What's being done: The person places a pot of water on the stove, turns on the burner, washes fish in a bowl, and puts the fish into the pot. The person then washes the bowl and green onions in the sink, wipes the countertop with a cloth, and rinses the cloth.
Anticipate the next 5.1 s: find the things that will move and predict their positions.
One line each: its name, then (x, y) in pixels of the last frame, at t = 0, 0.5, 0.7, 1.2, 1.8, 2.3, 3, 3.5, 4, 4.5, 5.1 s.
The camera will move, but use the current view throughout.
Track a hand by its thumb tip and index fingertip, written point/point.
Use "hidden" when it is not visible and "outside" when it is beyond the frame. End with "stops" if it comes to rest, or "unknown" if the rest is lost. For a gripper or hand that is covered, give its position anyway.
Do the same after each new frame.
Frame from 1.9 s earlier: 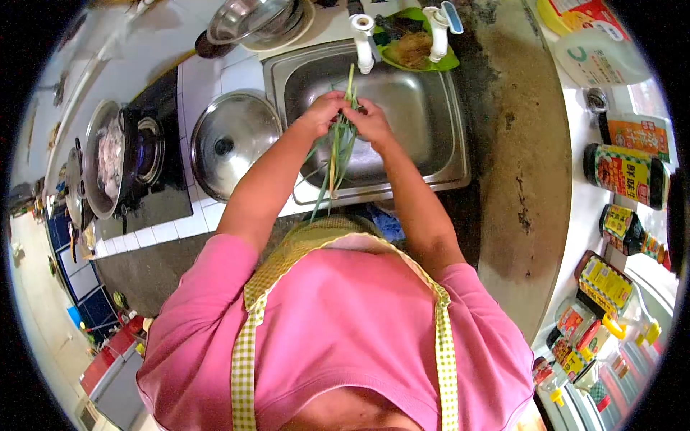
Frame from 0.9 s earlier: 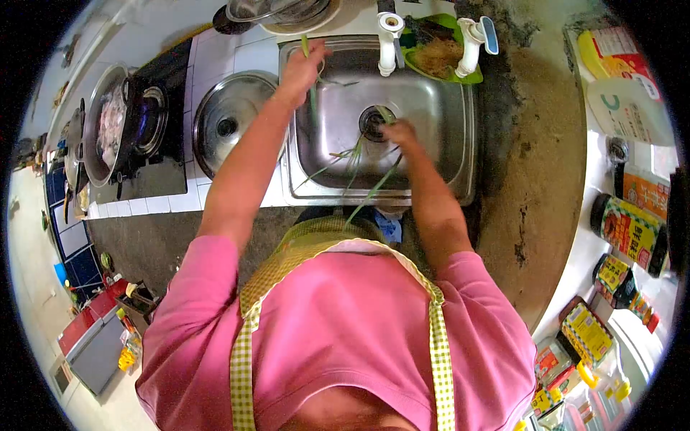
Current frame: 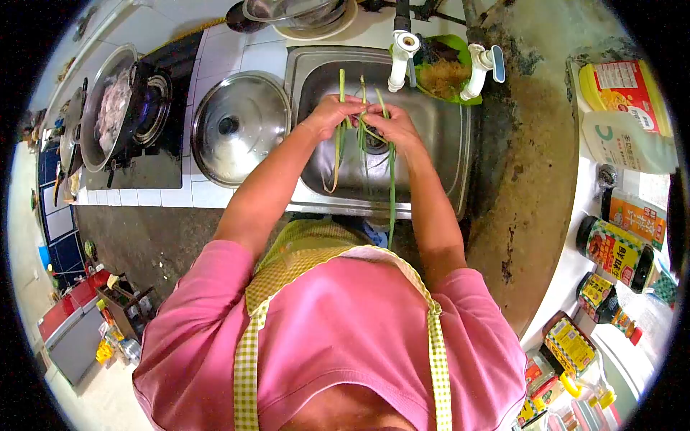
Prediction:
bunch of green onions: (343, 125) (339, 130) (338, 130) (326, 141) (362, 144) (342, 143) (328, 116) (336, 120) (341, 125) (357, 125) (353, 141)
left hand: (364, 106)/(366, 106) (366, 111)/(367, 113) (365, 116)/(363, 119) (351, 126)/(348, 130) (381, 138)/(381, 128) (363, 126)/(367, 122) (336, 87)/(344, 83) (342, 84)/(343, 86) (353, 96)/(352, 98) (371, 111)/(362, 111) (391, 130)/(389, 127)
right hand: (366, 116)/(369, 114) (367, 122)/(367, 125) (371, 121)/(370, 123) (414, 100)/(414, 101) (412, 95)/(409, 94) (459, 115)/(453, 108) (390, 239)/(390, 238) (366, 171)/(369, 165) (359, 118)/(361, 110) (378, 110)/(378, 112) (466, 171)/(466, 171)

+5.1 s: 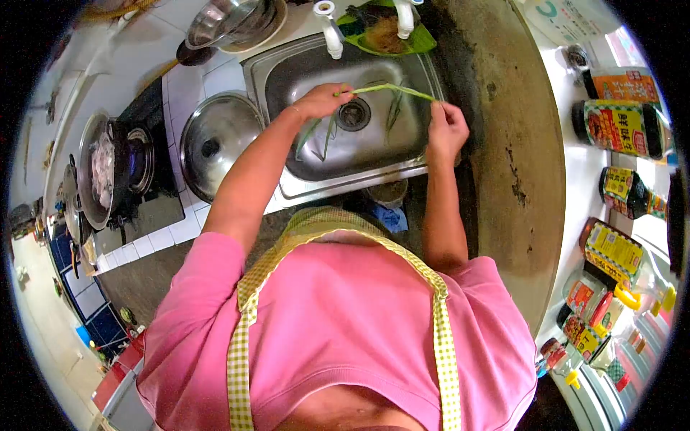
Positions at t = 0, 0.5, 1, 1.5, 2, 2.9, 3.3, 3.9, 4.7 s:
bunch of green onions: (321, 119) (324, 92) (307, 86) (325, 98) (303, 95) (306, 89) (316, 93) (341, 88) (341, 100)
left hand: (352, 95)/(351, 95) (327, 57)/(322, 57) (297, 64)/(306, 65) (334, 77)/(330, 82) (315, 59)/(312, 65) (267, 44)/(268, 56) (295, 52)/(298, 61) (331, 53)/(344, 53) (347, 73)/(349, 67)
right hand: (438, 106)/(438, 107) (411, 205)/(414, 201) (386, 120)/(390, 113) (342, 89)/(344, 88) (361, 95)/(347, 97) (410, 205)/(411, 201) (392, 94)/(392, 87) (348, 28)/(350, 20) (354, 43)/(339, 51)

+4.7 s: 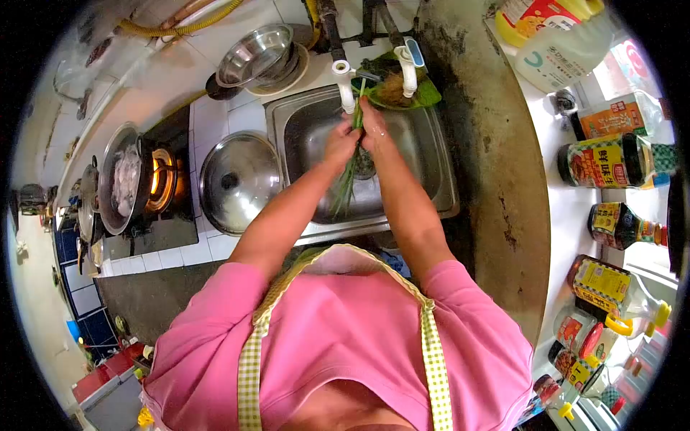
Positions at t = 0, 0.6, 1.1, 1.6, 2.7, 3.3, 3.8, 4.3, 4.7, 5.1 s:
bunch of green onions: (351, 151) (359, 145) (353, 153) (389, 137) (318, 152) (321, 142) (309, 148) (304, 155) (341, 143) (351, 155)
left hand: (358, 126)/(360, 121) (348, 114)/(350, 114) (366, 126)/(359, 117) (358, 163)/(349, 164) (302, 125)/(308, 120) (311, 113)/(312, 114) (315, 120)/(313, 116) (307, 124)/(307, 128) (340, 112)/(342, 117) (361, 137)/(362, 132)
right hand: (366, 98)/(352, 104) (361, 115)/(357, 106) (358, 102)/(355, 101) (431, 97)/(428, 98) (361, 144)/(356, 143) (363, 152)/(357, 153) (387, 137)/(382, 138) (470, 168)/(465, 168) (428, 245)/(431, 247) (395, 228)/(396, 225)

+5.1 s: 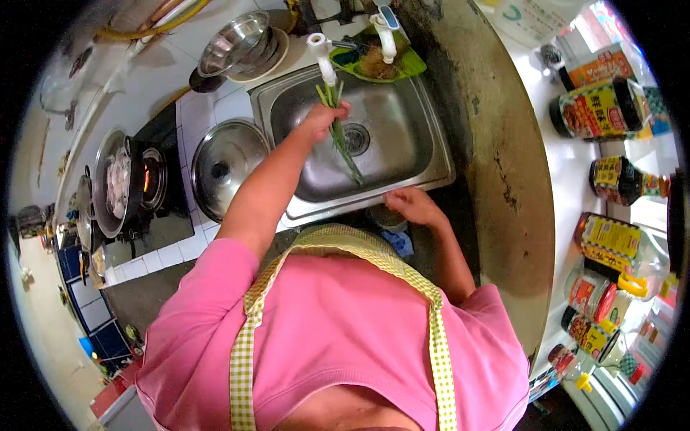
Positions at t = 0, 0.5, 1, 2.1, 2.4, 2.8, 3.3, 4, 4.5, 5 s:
bunch of green onions: (337, 129) (334, 142) (341, 122) (340, 41) (361, 61) (356, 85) (307, 125) (199, 172) (151, 254) (241, 323)
large steel lid with black knob: (229, 168) (229, 168) (229, 168) (226, 174) (224, 172) (121, 177) (118, 179) (124, 160) stops
left hand: (346, 110)/(347, 105) (350, 117)/(350, 111) (346, 93)/(349, 92) (222, 176)/(212, 165) (221, 173)/(216, 167) (93, 189)/(90, 171) (100, 180)/(97, 175) (166, 162)/(182, 163) (114, 230)/(127, 247) (238, 283)/(238, 288)
right hand: (390, 198)/(390, 196) (330, 78)/(328, 89) (345, 52)/(343, 36) (331, 58)/(341, 43) (344, 52)/(357, 49) (335, 66)/(334, 67) (291, 117)/(292, 112) (228, 177)/(233, 166) (332, 155)/(334, 149) (318, 108)/(315, 101)

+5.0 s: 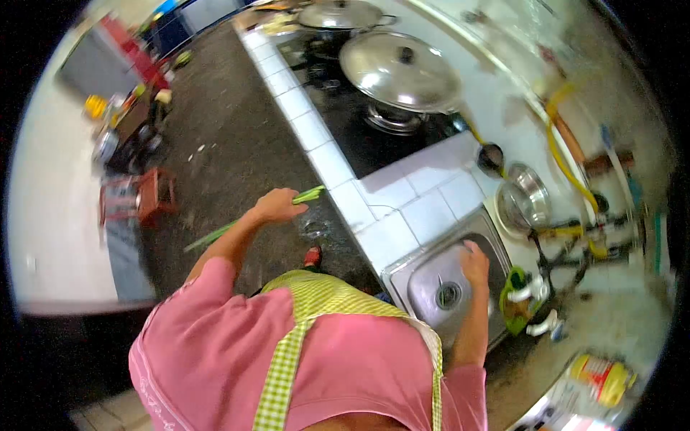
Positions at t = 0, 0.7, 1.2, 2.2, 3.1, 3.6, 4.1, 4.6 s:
bunch of green onions: (259, 215) (212, 268) (200, 235) (169, 128) (186, 75) (236, 13) (268, 29) (252, 9)
dark blue cloth: hidden (272, 31) (272, 31) (272, 31) (318, 18) (270, 32) (272, 61) (312, 42)
metal bowl of cauliflower: (280, 22) (280, 22) (280, 22) (280, 22) (280, 22) (280, 22) (290, 16) outside
left hand: (303, 211)/(294, 207) (219, 274)/(216, 279) (207, 239)/(202, 244) (178, 121)/(174, 125) (189, 77)/(185, 80) (247, 9)/(249, 13) (287, 22)/(287, 24) (264, 3)/(266, 4)
right hand: (464, 255)/(468, 250) (346, 244)/(343, 235) (290, 187)/(292, 181) (233, 46)/(246, 38) (315, 14)/(323, 12) (262, 30)/(270, 27) (272, 57)/(280, 51) (261, 27)/(266, 24)

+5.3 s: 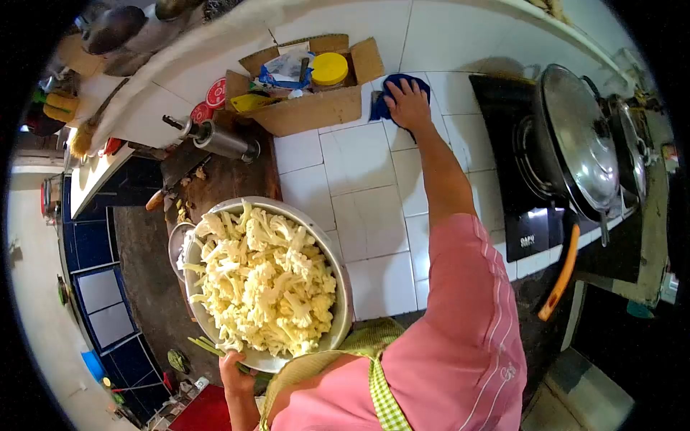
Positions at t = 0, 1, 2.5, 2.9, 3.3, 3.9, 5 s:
bunch of green onions: (226, 356) (274, 376) (250, 374) (244, 364) (243, 365) (291, 402) (327, 402)
dark blue cloth: (399, 97) (359, 289) (580, 121) (497, 116) (476, 208) (477, 46) (477, 49)
metal bowl of cauliflower: (266, 282) (277, 303) (347, 290) (345, 290) (348, 277) (345, 257) (349, 259)
left hand: (239, 353)/(239, 338) (249, 358)/(248, 350) (260, 363)/(265, 355) (259, 359)/(262, 346) (269, 362)/(267, 363) (327, 396)/(329, 396) (327, 387)/(328, 386)
right hand: (392, 99)/(397, 83) (344, 290)/(344, 277) (565, 130)/(564, 110) (477, 133)/(472, 112) (451, 227)/(441, 208) (456, 63)/(449, 52) (463, 67)/(459, 52)

